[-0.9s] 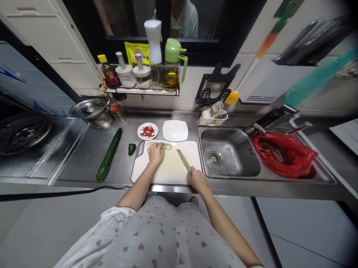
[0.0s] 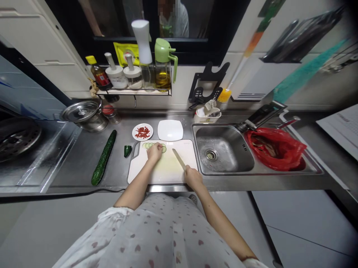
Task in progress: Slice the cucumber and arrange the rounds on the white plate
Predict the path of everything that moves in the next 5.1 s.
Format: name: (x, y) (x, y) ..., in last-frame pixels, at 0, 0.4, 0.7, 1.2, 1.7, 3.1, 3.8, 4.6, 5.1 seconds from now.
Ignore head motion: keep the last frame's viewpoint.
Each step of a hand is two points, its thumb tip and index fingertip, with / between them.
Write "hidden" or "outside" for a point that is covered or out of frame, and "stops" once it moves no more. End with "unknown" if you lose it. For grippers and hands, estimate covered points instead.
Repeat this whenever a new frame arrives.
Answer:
kitchen knife: (182, 162) (181, 162) (181, 162) (181, 162) (172, 170) (170, 169) (168, 167) (168, 164) (168, 164)
round cucumber slice: (163, 149) (158, 159) stops
left hand: (160, 148)/(162, 147) (158, 155)/(160, 156) (160, 158)/(163, 160) (159, 162)/(157, 156) (158, 161)/(157, 156) stops
right hand: (188, 172)/(187, 171) (188, 172)/(186, 171) (188, 172)/(187, 171) (187, 171)/(186, 171) (180, 178)/(180, 178) (179, 178)/(176, 175) (176, 174)/(173, 172) (177, 168)/(174, 168) (177, 167)/(174, 167)

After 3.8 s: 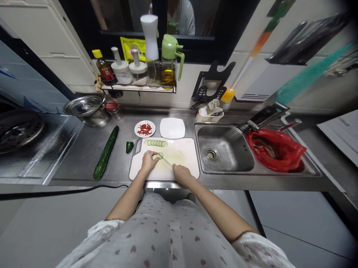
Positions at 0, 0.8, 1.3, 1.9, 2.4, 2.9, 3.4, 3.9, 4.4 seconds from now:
kitchen knife: (170, 165) (170, 161) (170, 161) (174, 164) (178, 166) (186, 160) stops
round cucumber slice: (160, 156) (160, 155) (160, 155) (160, 155) (160, 155) (160, 155) (156, 153) (147, 149) (146, 149)
right hand: (178, 172)/(174, 170) (179, 165)/(175, 165) (178, 164)/(175, 165) (183, 171)/(179, 169) (184, 171)/(184, 171) (187, 167)/(187, 163) stops

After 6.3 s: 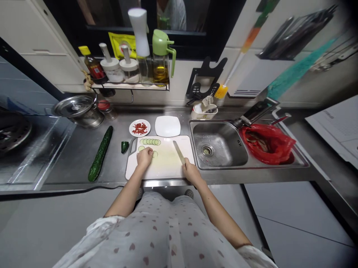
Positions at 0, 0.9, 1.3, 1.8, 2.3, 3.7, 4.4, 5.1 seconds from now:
kitchen knife: (181, 155) (166, 167) (165, 166) (164, 165) (164, 163) (164, 159) (170, 163) (180, 158)
right hand: (184, 165)/(184, 162) (173, 176)/(171, 173) (173, 177)/(171, 174) (170, 174)/(168, 172) (170, 172)/(167, 170) (175, 164)/(170, 162) (179, 170)/(175, 168) (183, 166)/(183, 164)

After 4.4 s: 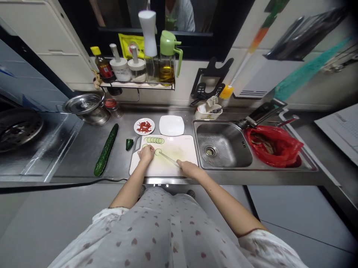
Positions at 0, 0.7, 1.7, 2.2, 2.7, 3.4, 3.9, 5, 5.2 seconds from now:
kitchen knife: (173, 162) (184, 157) (184, 156) (184, 156) (183, 156) (183, 155) (181, 158) (175, 164) (174, 163)
round cucumber slice: (158, 152) (159, 151) (146, 147) (146, 147) (146, 147) (145, 148) (145, 148) hidden hidden
round cucumber slice: (161, 141) (161, 141) (161, 141) (161, 141) (161, 141) (162, 143) (161, 151) stops
left hand: (154, 150)/(154, 150) (156, 151)/(156, 149) (144, 148)/(143, 146) (147, 151)/(145, 146) (156, 144)/(154, 140) (159, 143)/(161, 141) (158, 150)/(159, 149) stops
right hand: (182, 168)/(178, 166) (186, 165)/(187, 163) (186, 164)/(186, 164) (186, 164)/(186, 163) (186, 164)/(186, 163) (187, 164)/(186, 163) (185, 166)/(185, 165) (182, 173)/(180, 172) (182, 172)/(179, 171)

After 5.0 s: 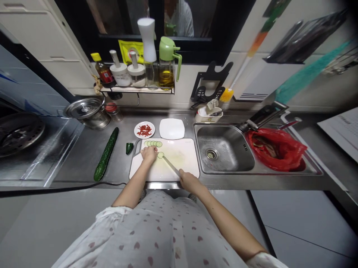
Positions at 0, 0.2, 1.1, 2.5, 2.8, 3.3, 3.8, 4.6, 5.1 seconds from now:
kitchen knife: (175, 169) (174, 168) (171, 164) (170, 160) (171, 162) (177, 167) (185, 160) stops
round cucumber slice: (161, 155) (161, 155) (161, 155) (161, 155) (161, 155) (161, 155) (161, 155) (151, 156) (145, 156)
left hand: (157, 152)/(157, 151) (157, 152)/(156, 152) (157, 152)/(156, 151) (157, 152)/(156, 152) (157, 152)/(156, 152) (156, 151)/(156, 152) (159, 153)/(159, 152) (149, 155)/(149, 153) (142, 155)/(142, 153)
right hand: (183, 178)/(180, 177) (182, 177)/(179, 176) (180, 171)/(176, 170) (180, 165)/(175, 163) (180, 169)/(176, 166) (186, 176)/(184, 175) (187, 167)/(189, 167) stops

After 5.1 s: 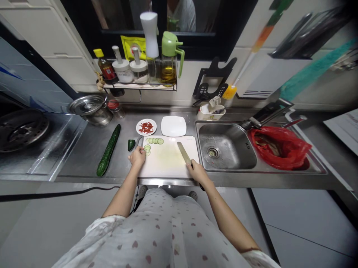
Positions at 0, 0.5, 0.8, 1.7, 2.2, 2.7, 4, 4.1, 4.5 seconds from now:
kitchen knife: (186, 156) (186, 156) (186, 156) (186, 157) (186, 156) (186, 156) (176, 167) stops
round cucumber slice: (161, 141) (161, 141) (161, 141) (163, 153) (165, 155) (163, 154) stops
left hand: (144, 152)/(143, 150) (147, 149)/(146, 145) (155, 145)/(155, 140) (161, 149)/(163, 149) (165, 153)/(168, 155) (163, 156)/(165, 152) (162, 154)/(161, 151) stops
right hand: (187, 164)/(189, 165) (188, 163)/(190, 165) (188, 163)/(189, 165) (188, 164)/(189, 165) (188, 163)/(189, 165) (188, 163)/(189, 165) (184, 175)/(183, 175) stops

